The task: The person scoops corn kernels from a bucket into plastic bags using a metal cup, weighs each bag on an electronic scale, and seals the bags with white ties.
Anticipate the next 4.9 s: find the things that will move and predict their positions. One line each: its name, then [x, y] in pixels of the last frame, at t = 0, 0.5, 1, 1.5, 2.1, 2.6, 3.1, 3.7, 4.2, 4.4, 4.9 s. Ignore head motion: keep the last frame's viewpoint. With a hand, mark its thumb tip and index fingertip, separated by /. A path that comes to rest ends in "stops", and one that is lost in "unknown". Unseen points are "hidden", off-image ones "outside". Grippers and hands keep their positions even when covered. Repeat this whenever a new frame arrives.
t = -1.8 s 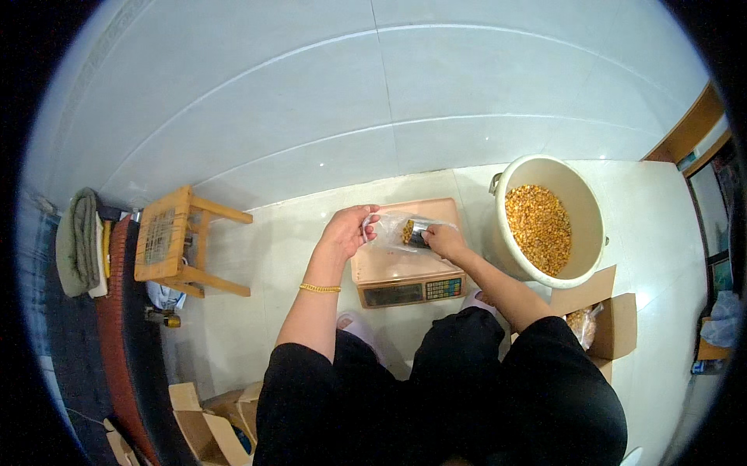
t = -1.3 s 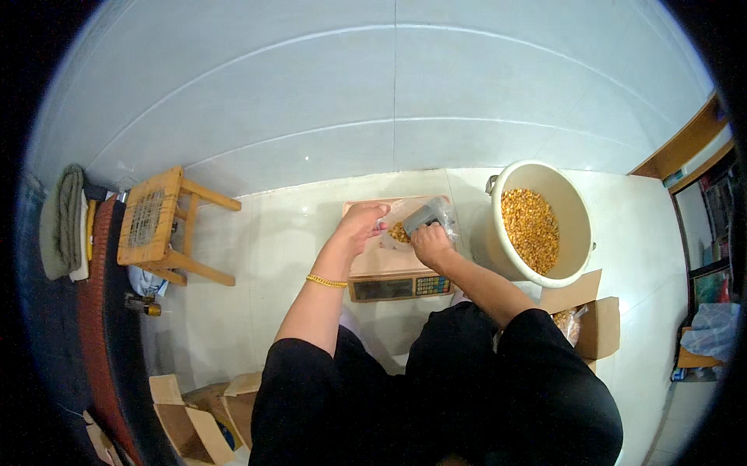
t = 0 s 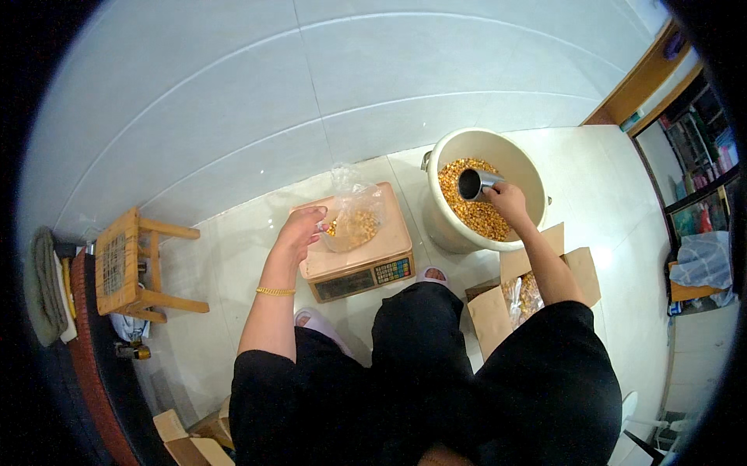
stainless steel cup with black handle: [479, 185] [450, 207] [463, 205] [481, 181] [322, 200] [376, 218] [371, 204] [377, 205] [377, 208] stops
plain clear plastic bag: [351, 224] [352, 223] [349, 222] [350, 225] [330, 232] [346, 229] stops
left hand: [325, 210]/[327, 210] [325, 207]/[329, 209] [315, 212]/[319, 215] [314, 212]/[316, 215] [301, 213]/[303, 213] [329, 212]/[331, 213] [325, 214]/[328, 216] [331, 214]/[336, 217] stops
right hand: [488, 189]/[492, 195] [450, 216]/[452, 212] [481, 199]/[483, 208] [503, 183]/[501, 194] [347, 196]/[351, 209] [382, 217]/[393, 220] [368, 225]/[376, 221] [375, 222]/[385, 220] [375, 225]/[384, 221] [374, 223]/[384, 219] [378, 215]/[388, 216]

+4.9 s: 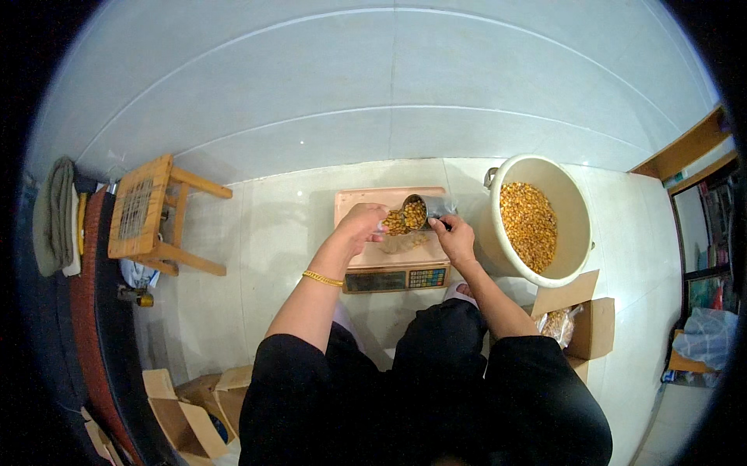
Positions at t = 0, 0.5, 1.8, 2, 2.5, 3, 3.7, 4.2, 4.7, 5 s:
stainless steel cup with black handle: [426, 211] [424, 206] [431, 207] [425, 209] [433, 208] [431, 207] [428, 205] [516, 178] [514, 238] [520, 240]
left hand: [386, 212]/[390, 212] [387, 209]/[389, 212] [351, 190]/[345, 185] [350, 189]/[345, 186] [359, 190]/[356, 186] [359, 190]/[357, 185] [364, 189]/[361, 183] [366, 192]/[364, 185] [364, 192]/[363, 188] [350, 195]/[351, 194]
right hand: [431, 221]/[439, 224] [419, 228]/[429, 226] [425, 226]/[436, 226] [424, 230]/[433, 229] [427, 229]/[437, 228] [429, 226]/[438, 225] [451, 212]/[449, 224] [545, 201]/[535, 208] [517, 223]/[522, 219] [419, 213]/[417, 202]

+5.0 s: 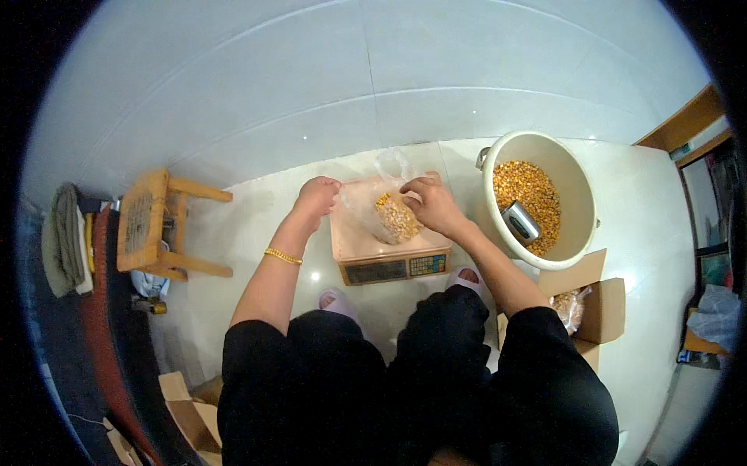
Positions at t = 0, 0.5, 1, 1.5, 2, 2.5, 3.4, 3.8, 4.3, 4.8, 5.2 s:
plain clear plastic bag: [391, 214] [387, 217] [386, 206] [386, 205] [390, 196] [387, 204] [385, 205] [386, 204] [383, 200] [385, 212] [388, 215]
left hand: [339, 189]/[340, 188] [352, 217]/[343, 214] [347, 193]/[354, 195] [356, 214]/[357, 217] [348, 211]/[348, 205] [376, 227]/[380, 216] [390, 230]/[390, 218] [380, 222]/[387, 222] [379, 209]/[386, 210] [350, 213]/[353, 211] [335, 215]/[336, 214]
right hand: [409, 201]/[407, 189] [402, 211]/[406, 196] [425, 215]/[430, 206] [434, 198]/[435, 195] [435, 204]/[435, 198] [379, 235]/[377, 228] [394, 209]/[391, 218] [393, 219]/[392, 214] [392, 219]/[393, 211] [407, 214]/[412, 213] [427, 214]/[431, 216]

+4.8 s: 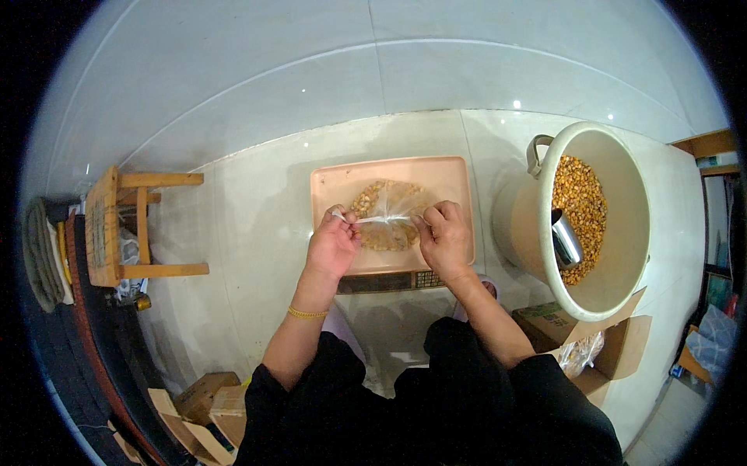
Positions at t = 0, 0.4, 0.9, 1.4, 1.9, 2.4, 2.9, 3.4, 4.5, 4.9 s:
left hand: [340, 212]/[343, 211] [321, 211]/[322, 209] [378, 237]/[384, 226] [383, 238]/[390, 223] [375, 231]/[379, 203] [390, 225]/[388, 216] [384, 217]/[383, 212] [380, 229]/[384, 216] [374, 219]/[377, 213] [375, 220]/[378, 214]
right hand: [419, 221]/[426, 219] [445, 216]/[451, 219] [382, 238]/[381, 226] [386, 227]/[384, 223] [398, 230]/[390, 224] [398, 206]/[399, 214] [400, 223]/[396, 210] [400, 226]/[397, 215] [397, 231]/[400, 229] [400, 229]/[401, 223]

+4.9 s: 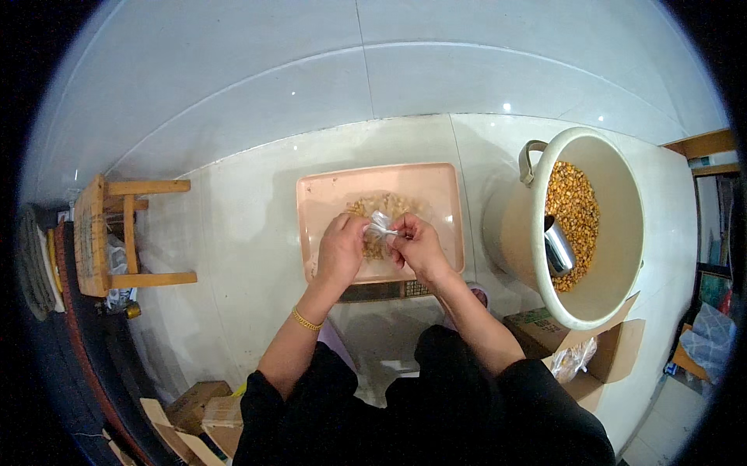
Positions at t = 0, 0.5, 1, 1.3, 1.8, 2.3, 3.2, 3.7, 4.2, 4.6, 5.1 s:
plain clear plastic bag: [383, 221] [382, 224] [376, 224] [410, 255] [624, 372] [579, 365] [578, 334] [592, 362] stops
clear plastic bag with yellow label: hidden hidden hidden hidden hidden hidden hidden [255, 400] [257, 410] [231, 432] [248, 456]
left hand: [362, 229]/[365, 223] [343, 219]/[339, 200] [295, 242]/[289, 221] [273, 272]/[274, 255] [209, 364]/[205, 351] [224, 415]/[218, 403] [237, 420]/[234, 411] [282, 421]/[277, 414] [285, 434]/[285, 434] [216, 447]/[219, 450] [212, 461]/[224, 464]
right hand: [388, 238]/[389, 232] [403, 232]/[405, 219] [382, 243]/[371, 224] [465, 275]/[455, 251] [634, 374]/[643, 360] [582, 375]/[590, 366] [593, 341]/[592, 343] [630, 345]/[635, 329] [315, 446]/[305, 441] [345, 407]/[328, 400] [363, 397]/[349, 391]

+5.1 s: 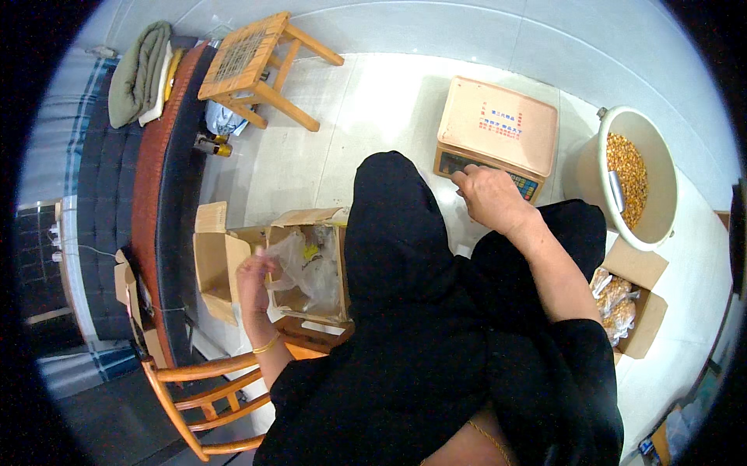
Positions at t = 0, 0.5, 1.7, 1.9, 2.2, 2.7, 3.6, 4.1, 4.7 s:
clear plastic bag with yellow label: [300, 266] [306, 182] [478, 89] [470, 111] [507, 100] [515, 137] [511, 139] [512, 143] [510, 150]
left hand: [261, 253]/[269, 263] [155, 139]/[179, 184] [448, 89]/[450, 72] [465, 70]/[465, 79] [464, 71]/[462, 81] [473, 118]/[471, 115] [478, 105]/[487, 113] [481, 109]/[486, 116] [482, 110]/[488, 120]
right hand: [476, 192]/[466, 184] [436, 174]/[436, 147] [511, 84]/[511, 96] [489, 92]/[510, 73] [559, 114]/[556, 97] [556, 138]/[553, 146] [530, 169]/[530, 141] [621, 185]/[622, 192] [611, 187]/[611, 200]

